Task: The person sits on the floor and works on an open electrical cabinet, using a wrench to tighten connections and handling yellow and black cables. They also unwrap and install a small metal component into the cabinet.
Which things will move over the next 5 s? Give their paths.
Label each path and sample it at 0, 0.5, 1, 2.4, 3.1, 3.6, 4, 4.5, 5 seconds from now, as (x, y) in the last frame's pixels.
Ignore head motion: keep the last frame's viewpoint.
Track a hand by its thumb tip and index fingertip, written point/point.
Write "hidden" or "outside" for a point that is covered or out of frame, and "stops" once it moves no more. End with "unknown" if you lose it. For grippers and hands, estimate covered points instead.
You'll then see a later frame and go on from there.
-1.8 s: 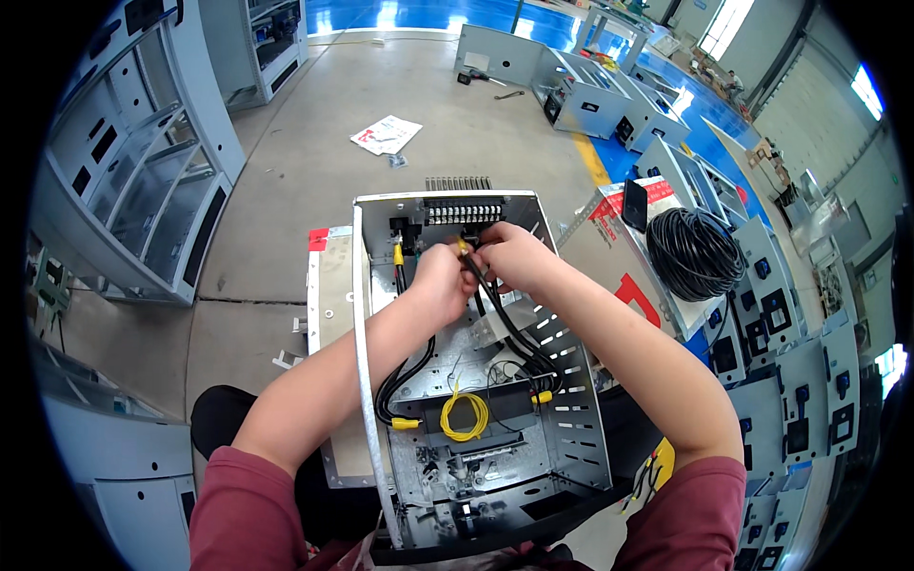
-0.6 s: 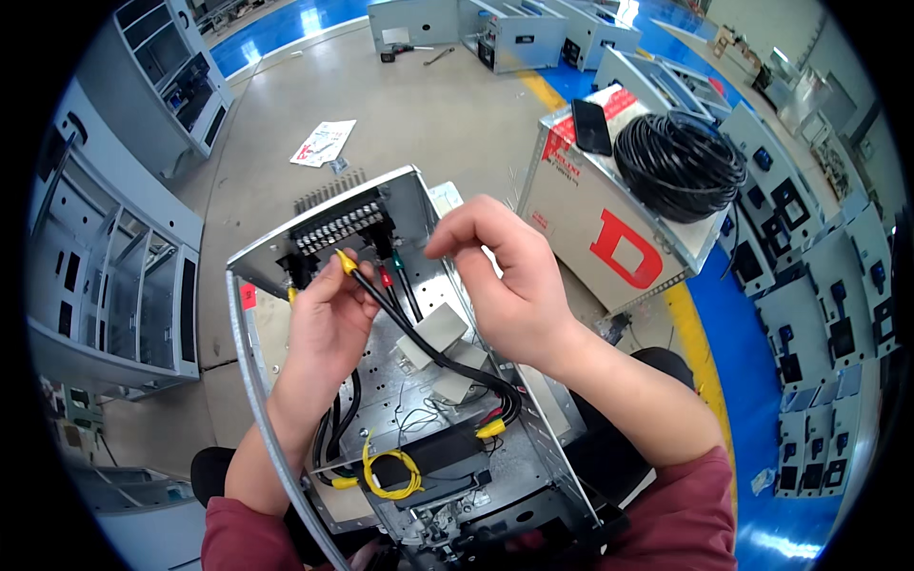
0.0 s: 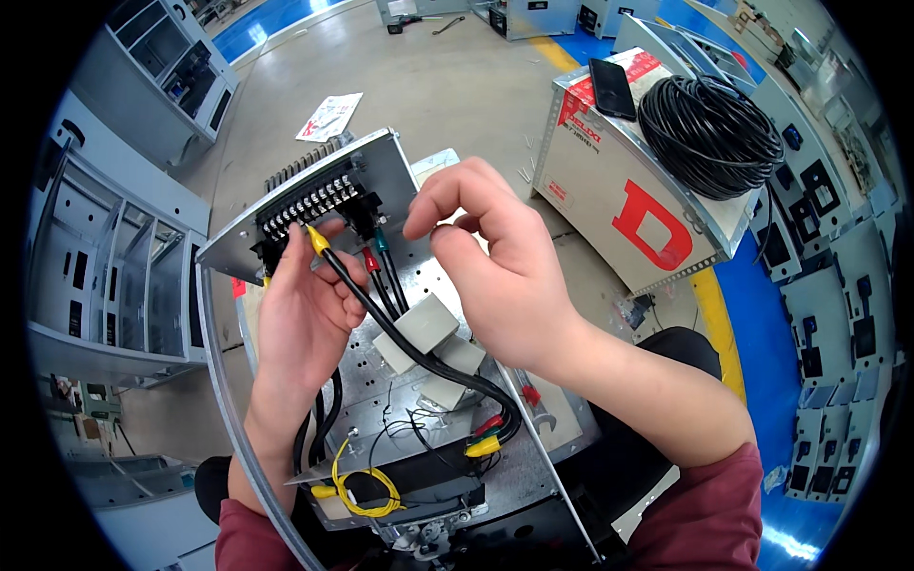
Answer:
black cable with yellow-sleeved lug: (404, 347) (409, 339) (415, 330) (421, 310) (429, 311) (446, 335) (439, 344) (438, 342) (444, 332)
left hand: (295, 228)/(336, 234) (312, 233)/(352, 237) (343, 224)/(399, 246) (402, 237)/(409, 285) (419, 241)/(441, 288) (405, 245)/(412, 292) (405, 253)/(420, 288) (405, 255)/(420, 291) (410, 258)/(428, 291)
right hand: (447, 237)/(424, 232) (444, 248)/(427, 239) (456, 258)/(418, 243) (446, 380)/(426, 344) (462, 370)/(430, 329) (615, 293)/(594, 352) (557, 374)/(551, 401) (538, 375)/(547, 402) (537, 377)/(552, 405)

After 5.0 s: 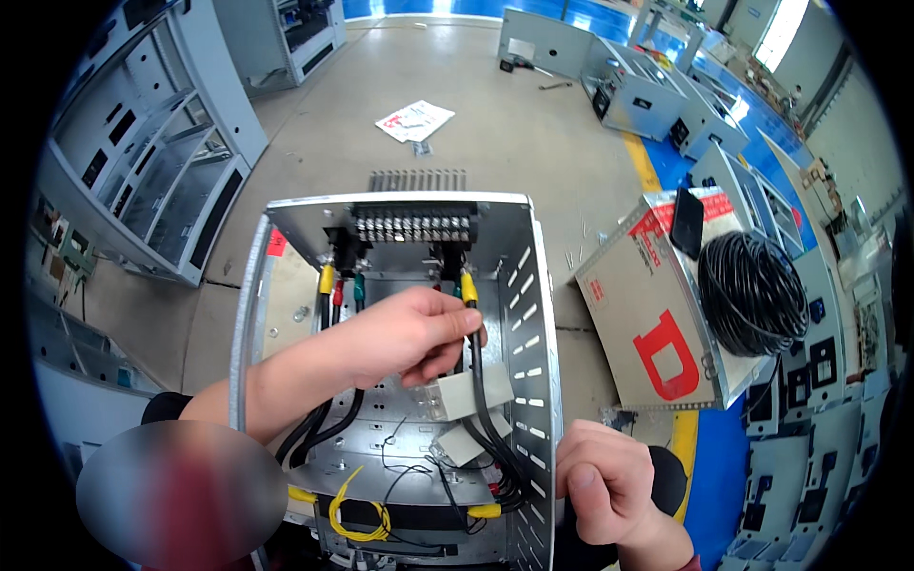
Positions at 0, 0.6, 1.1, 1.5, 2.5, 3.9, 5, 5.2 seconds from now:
black cable with yellow-sleeved lug: (480, 393) (480, 386) (479, 379) (469, 367) (474, 386) (454, 367) (492, 359) (494, 354)
left hand: (477, 314)/(479, 349) (464, 273)/(481, 323) (457, 255)/(481, 291) (456, 283)/(438, 278) (455, 282)/(464, 310) (446, 290)/(458, 294) (440, 284)/(446, 242) (443, 282)/(453, 237)
right hand: (570, 467)/(563, 490) (560, 445)/(564, 467) (555, 439)/(561, 459) (569, 435)/(567, 456) (543, 464)/(533, 435) (462, 412)/(496, 431) (434, 270)/(461, 254) (437, 263)/(463, 247)

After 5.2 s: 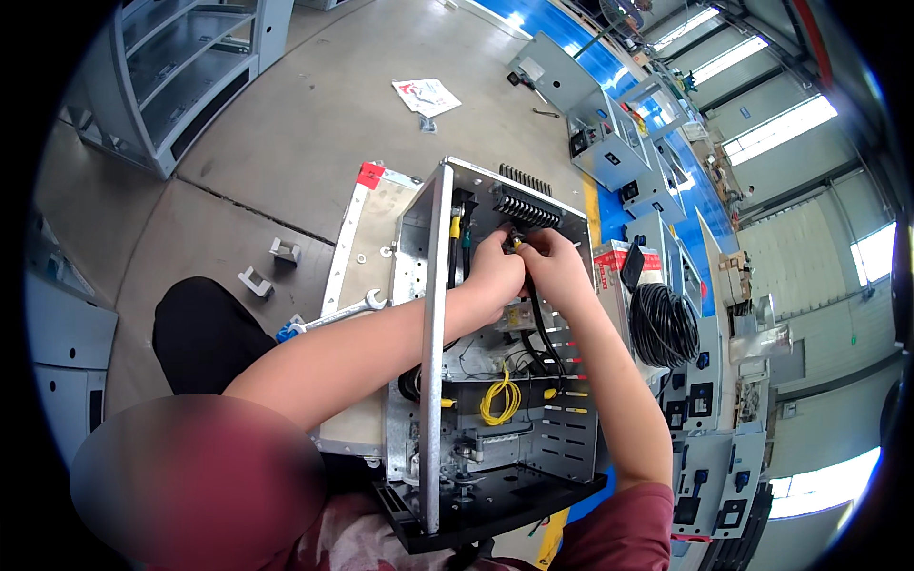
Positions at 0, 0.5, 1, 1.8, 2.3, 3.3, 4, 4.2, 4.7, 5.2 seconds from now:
black cable with yellow-sleeved lug: (537, 314) (535, 311) (525, 313) (519, 314) (524, 317) (515, 325) (517, 299) stops
left hand: (521, 259)/(524, 231) (525, 260)/(525, 233) (519, 256)/(509, 244) (530, 276)/(510, 251) (527, 268)/(513, 245) (514, 263)/(507, 251) (519, 251)/(515, 272) (519, 255)/(515, 273) (535, 254)/(519, 269) (462, 285)/(478, 252)
right hand: (522, 246)/(528, 240) (529, 249)/(520, 246) (531, 250)/(516, 238) (529, 281)/(527, 270) (553, 367)/(550, 366) (535, 370)/(548, 370) (517, 324)/(530, 342) (518, 322)/(538, 344) stops

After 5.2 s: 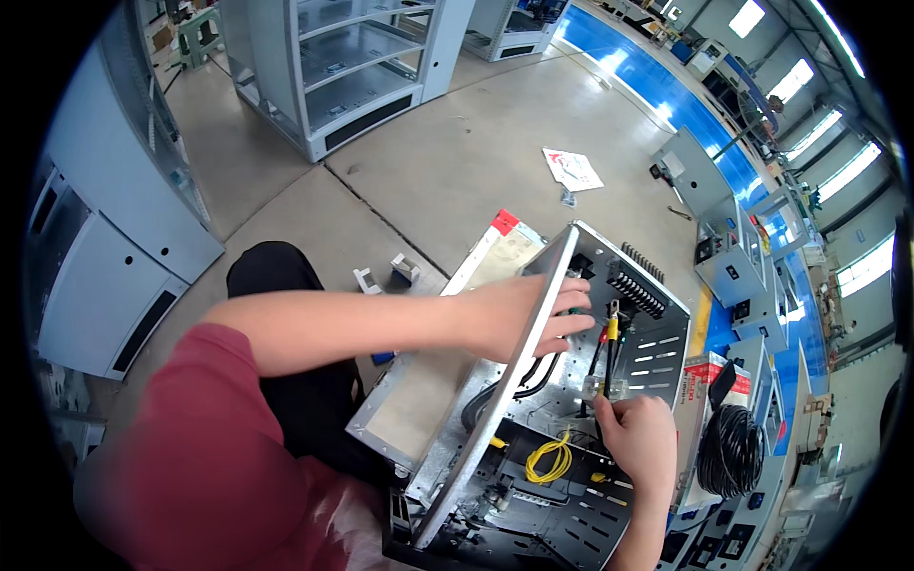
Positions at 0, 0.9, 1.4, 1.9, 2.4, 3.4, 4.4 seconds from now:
small blue and white cardboard box: (383, 357) (387, 353) (367, 321) (457, 184) (615, 362) (596, 348) (444, 154)
left hand: (561, 348)/(586, 322) (390, 364)/(387, 347) (387, 336)/(387, 327) (447, 248)/(550, 153) (610, 406)/(689, 346) (594, 371)/(685, 354) (453, 200)/(479, 116)
right hand: (601, 402)/(615, 426) (612, 404)/(625, 429) (614, 402)/(614, 431) (668, 371)/(635, 396) (622, 407)/(676, 343) (643, 398)/(663, 374) (713, 365)/(693, 345)

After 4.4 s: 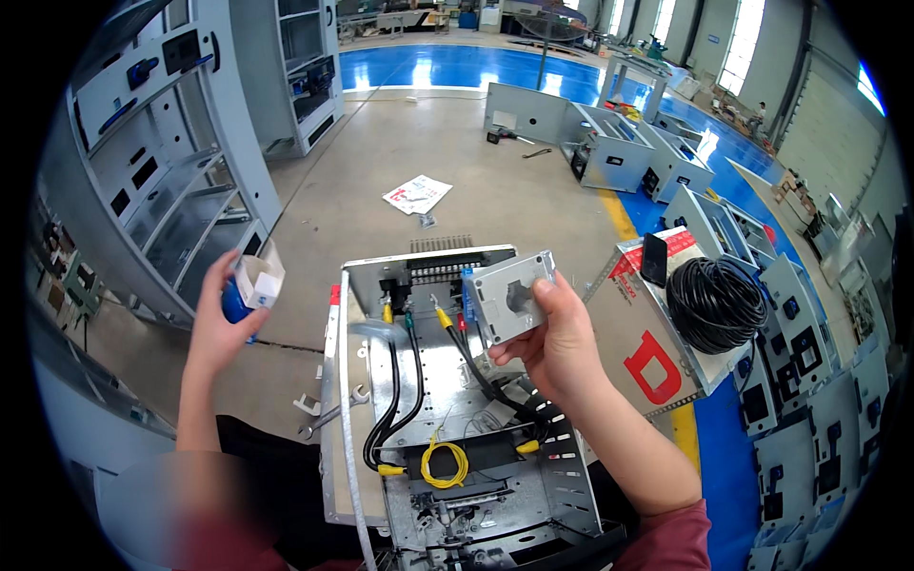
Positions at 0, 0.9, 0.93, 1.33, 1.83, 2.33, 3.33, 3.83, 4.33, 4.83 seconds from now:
small blue and white cardboard box: (251, 287) (325, 344) (325, 344) (354, 316) (381, 300) (385, 292) (376, 308) (387, 307) (403, 313) (409, 313)
gray plastic-wrapped current transformer: (513, 298) (531, 326) (531, 324) (521, 331) (506, 337) (497, 354) (481, 383) (498, 359) (498, 376) (499, 378)
small paper leaflet with blue stripe: (468, 297) (494, 325) (492, 325) (487, 316) (452, 296) (451, 321) (440, 331) (434, 337) (440, 337) (444, 340)
left hand: (263, 317)/(241, 250) (322, 379)/(311, 300) (325, 382)/(307, 299) (355, 361)/(329, 262) (394, 341)/(413, 280) (373, 326)/(416, 292) (384, 332)/(402, 299) (394, 336)/(420, 303) (408, 354)/(417, 308) (418, 364)/(413, 296)
right hand: (540, 280)/(517, 277) (570, 290)/(520, 288) (571, 290)/(520, 287) (581, 304)/(519, 294) (492, 346)/(493, 317) (480, 363)/(485, 336) (465, 408)/(461, 364) (476, 382)/(481, 334) (482, 408)/(478, 346) (480, 412)/(473, 354)

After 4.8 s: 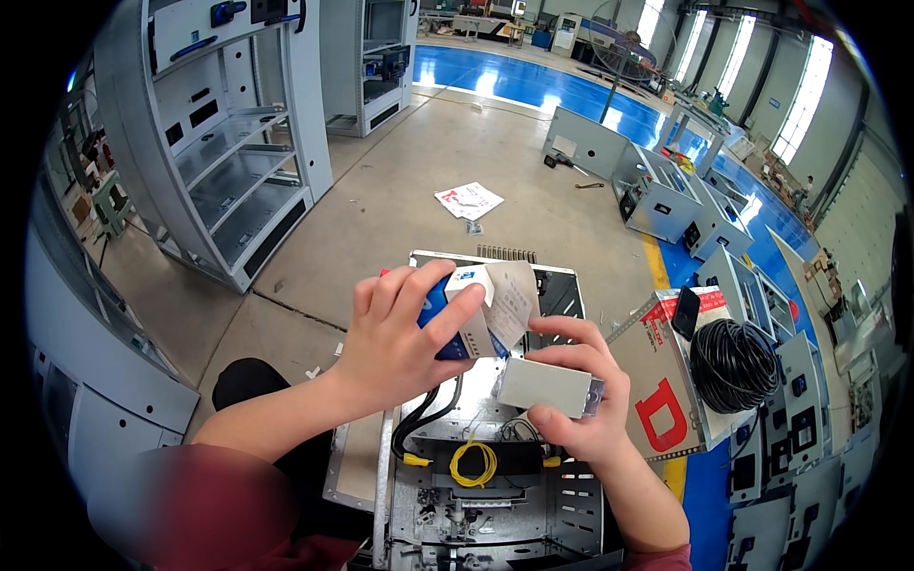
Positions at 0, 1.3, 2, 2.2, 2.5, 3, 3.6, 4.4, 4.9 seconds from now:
small blue and white cardboard box: (464, 311) (460, 314) (381, 353) (396, 347) (375, 341) stops
gray plastic-wrapped current transformer: (550, 388) (514, 416) (584, 361) (594, 354) (589, 354) (584, 352) (579, 354) stops
small clear plastic bag of hardware: hidden hidden hidden hidden hidden hidden hidden (416, 365) (373, 311)
left hand: (462, 362)/(486, 296) (460, 352)/(467, 283) (396, 356)/(378, 317) (414, 367)/(409, 345) (434, 392)/(460, 360) (451, 410)/(493, 402) (452, 408)/(471, 395) (413, 397)/(416, 380) (375, 316)/(369, 310)
right hand: (525, 418)/(529, 362) (500, 433)/(501, 388) (607, 367)/(587, 332) (617, 355)/(597, 324) (605, 354)/(590, 325) (583, 347)/(572, 322) (566, 355)/(563, 329) stops

